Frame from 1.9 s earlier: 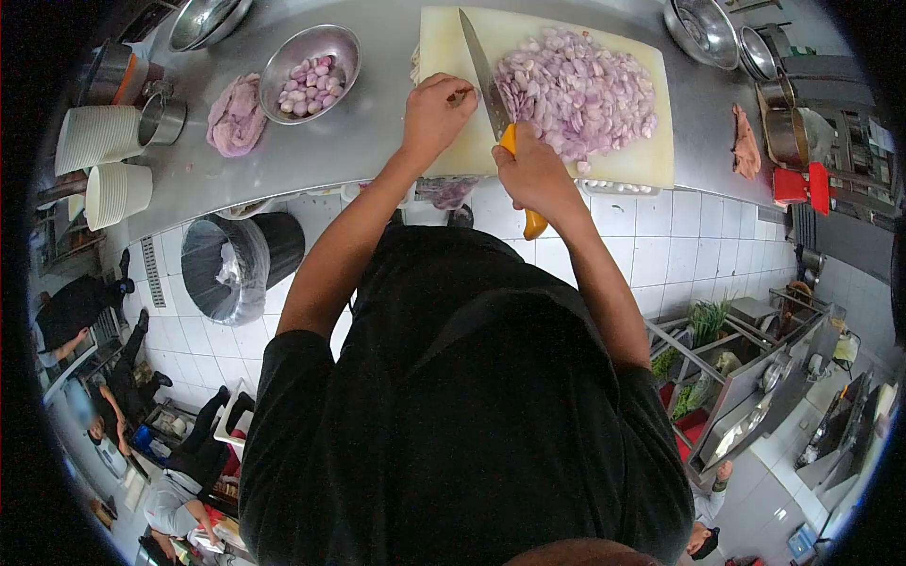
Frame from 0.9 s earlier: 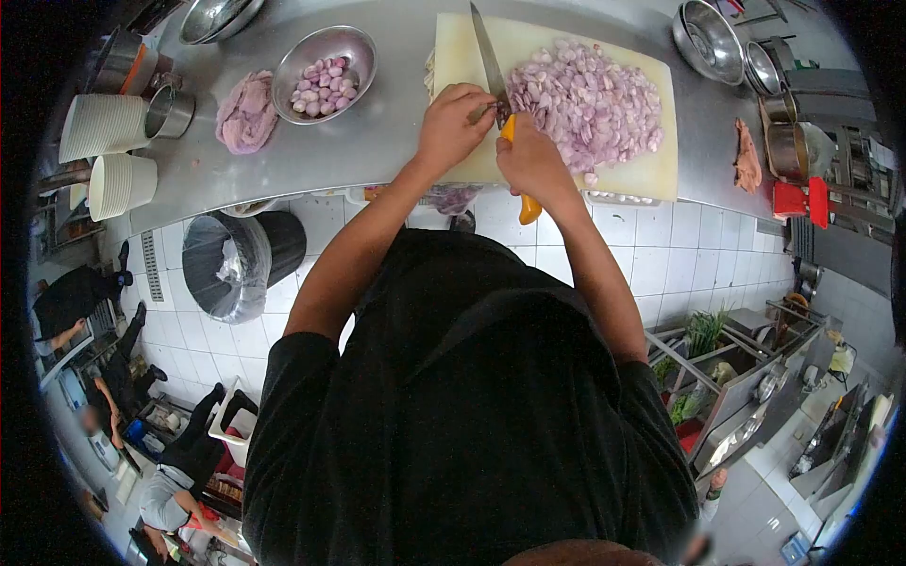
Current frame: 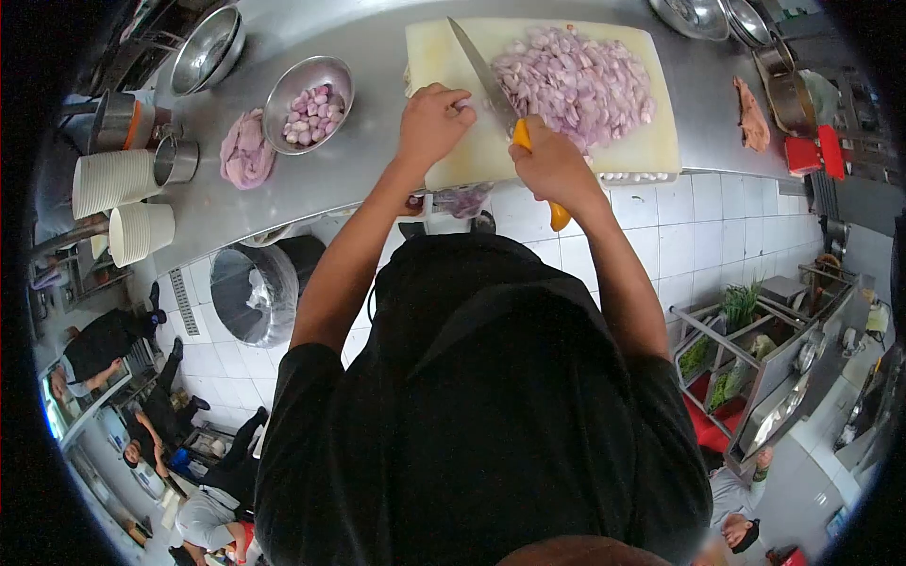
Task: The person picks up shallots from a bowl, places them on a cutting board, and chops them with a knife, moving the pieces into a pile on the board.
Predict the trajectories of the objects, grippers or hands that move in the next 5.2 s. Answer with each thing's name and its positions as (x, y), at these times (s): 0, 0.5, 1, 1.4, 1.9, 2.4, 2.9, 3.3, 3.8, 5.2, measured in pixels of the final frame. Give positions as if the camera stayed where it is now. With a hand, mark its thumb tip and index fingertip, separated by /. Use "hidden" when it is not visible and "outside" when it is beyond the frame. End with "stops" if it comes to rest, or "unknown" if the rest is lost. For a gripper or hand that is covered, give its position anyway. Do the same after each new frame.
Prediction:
chef's knife with yellow handle: (511, 117) (494, 131) (498, 133) (497, 133) (482, 117) (500, 125) (499, 140) (488, 123) (489, 128) (476, 118)
right hand: (517, 145)/(528, 135) (501, 158)/(512, 146) (505, 159)/(516, 147) (505, 160)/(515, 152) (486, 152)/(496, 142) (508, 154)/(520, 139) (505, 172)/(518, 161) (493, 152)/(508, 146) (494, 157)/(507, 144) (480, 146)/(494, 135)

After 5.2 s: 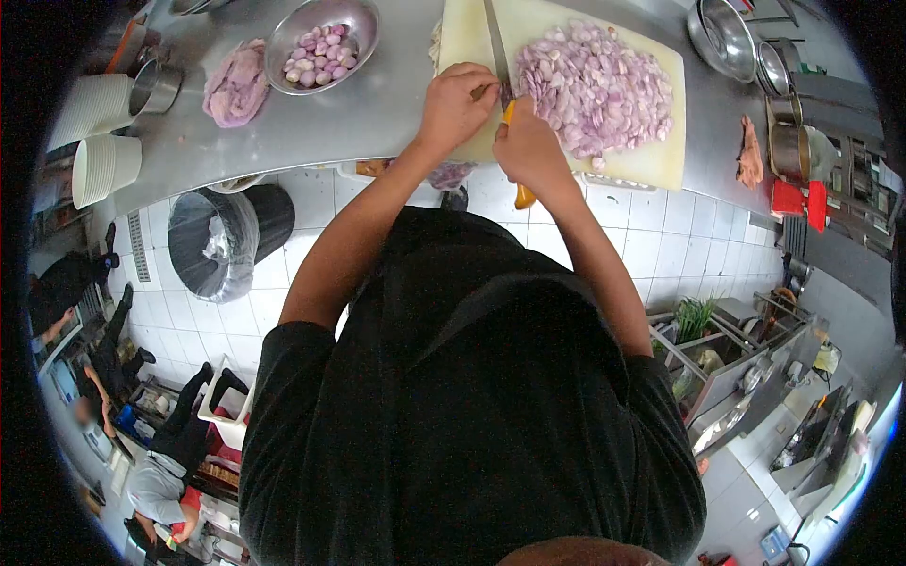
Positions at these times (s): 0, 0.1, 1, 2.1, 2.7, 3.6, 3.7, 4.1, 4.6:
chef's knife with yellow handle: (507, 96) (510, 93) (514, 108) (516, 93) (515, 102) (526, 137) (535, 145) (580, 187) (525, 135)
peeled purple shallot: (491, 89) (491, 89) (490, 88) (497, 94) (496, 92) (481, 74) (479, 68) (474, 61) hidden
left hand: (495, 89)/(496, 85) (495, 88)/(495, 84) (495, 87)/(493, 82) (498, 97)/(500, 79) (498, 101)/(499, 85) (481, 86)/(484, 67) (484, 81)/(487, 61) (476, 72)/(479, 56) (490, 78)/(481, 77)
right hand: (505, 126)/(520, 117) (508, 124)/(521, 116) (516, 140)/(527, 136) (512, 126)/(521, 118) (512, 136)/(521, 125) (532, 176)/(536, 161) (545, 185)/(547, 171) (596, 233)/(598, 220) (526, 172)/(533, 158)

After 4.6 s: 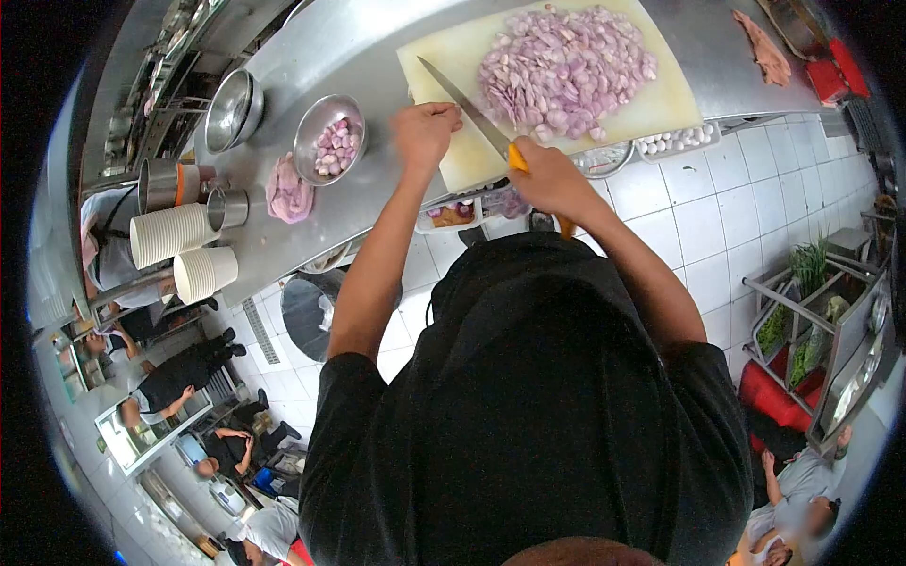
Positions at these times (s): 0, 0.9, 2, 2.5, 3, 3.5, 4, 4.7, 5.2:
chef's knife with yellow handle: (500, 141) (496, 144) (486, 140) (493, 86) (483, 128) (496, 113) stops
left hand: (457, 109)/(453, 112) (460, 114)/(462, 116) (459, 115)/(463, 117) (458, 112)/(458, 109) (301, 146)/(295, 137) (339, 128)/(340, 124) (353, 114)/(352, 111) (462, 116)/(459, 106) (475, 127)/(468, 113)
right hand: (515, 173)/(521, 157) (511, 173)/(518, 157) (500, 167)/(507, 153) (501, 113)/(510, 99) (499, 161)/(505, 145) (509, 146)/(517, 130) (509, 149)/(516, 133) (511, 151)/(518, 132) (512, 146)/(523, 131)

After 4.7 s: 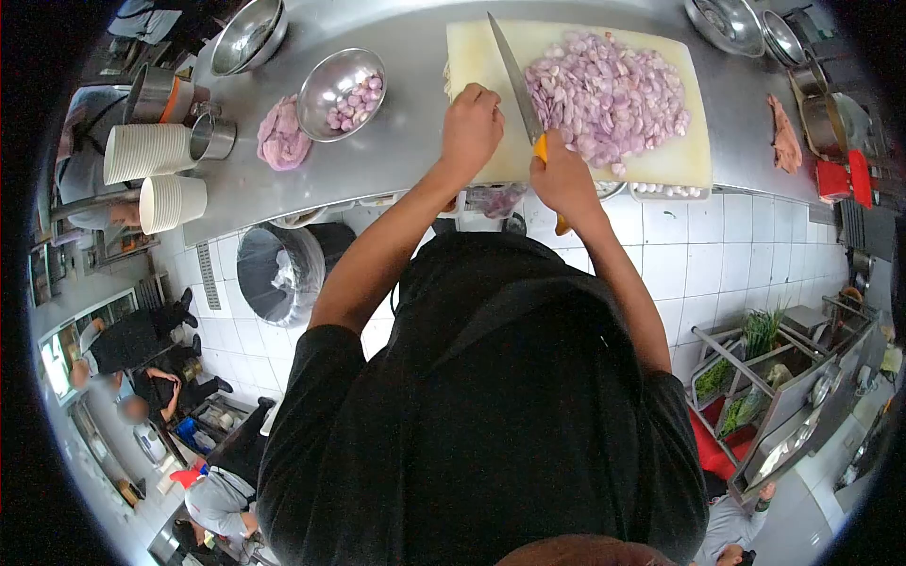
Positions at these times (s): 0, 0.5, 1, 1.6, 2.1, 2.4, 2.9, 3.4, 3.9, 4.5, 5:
chef's knife with yellow handle: (534, 125) (535, 124) (530, 122) (520, 109) (516, 107) (514, 108) (510, 109) (507, 107) (506, 117) stops
left hand: (498, 112)/(498, 102) (510, 128)/(507, 111) (507, 119)/(502, 113) (501, 116)/(501, 113) stops
right hand: (537, 162)/(548, 146) (539, 158)/(554, 147) (533, 152)/(550, 143) (524, 140)/(537, 129) (521, 136)/(533, 124) (519, 139)/(532, 130) (519, 140)/(529, 129) (516, 142)/(525, 128) (514, 151)/(525, 139) stops

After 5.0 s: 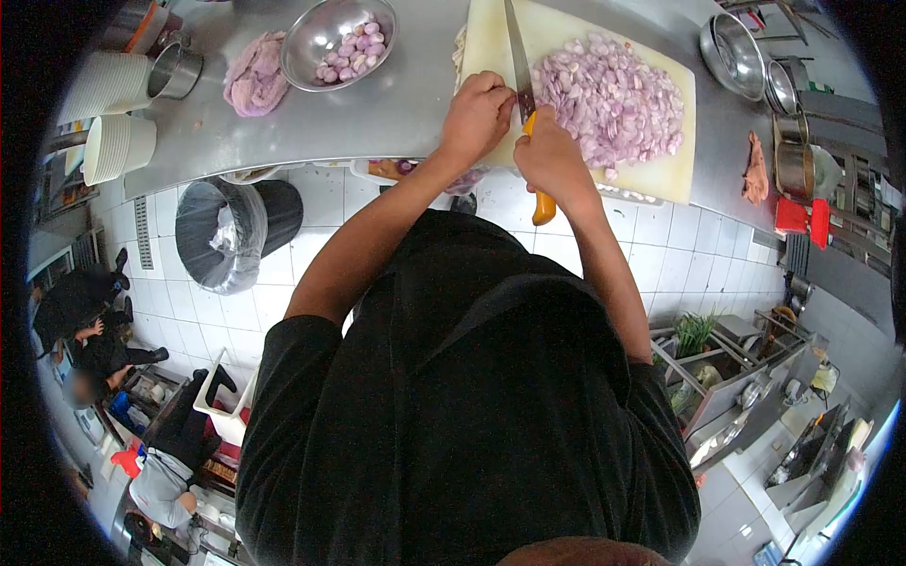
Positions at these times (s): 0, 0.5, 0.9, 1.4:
chef's knife with yellow handle: (527, 102) (545, 82) (515, 107) (547, 110)
left hand: (510, 102)/(511, 95) (514, 104)/(517, 94) (433, 76)/(438, 60) (370, 38)/(365, 28)
right hand: (527, 139)/(538, 127) (544, 118)/(553, 112) (517, 143)/(525, 131) (544, 148)/(557, 138)

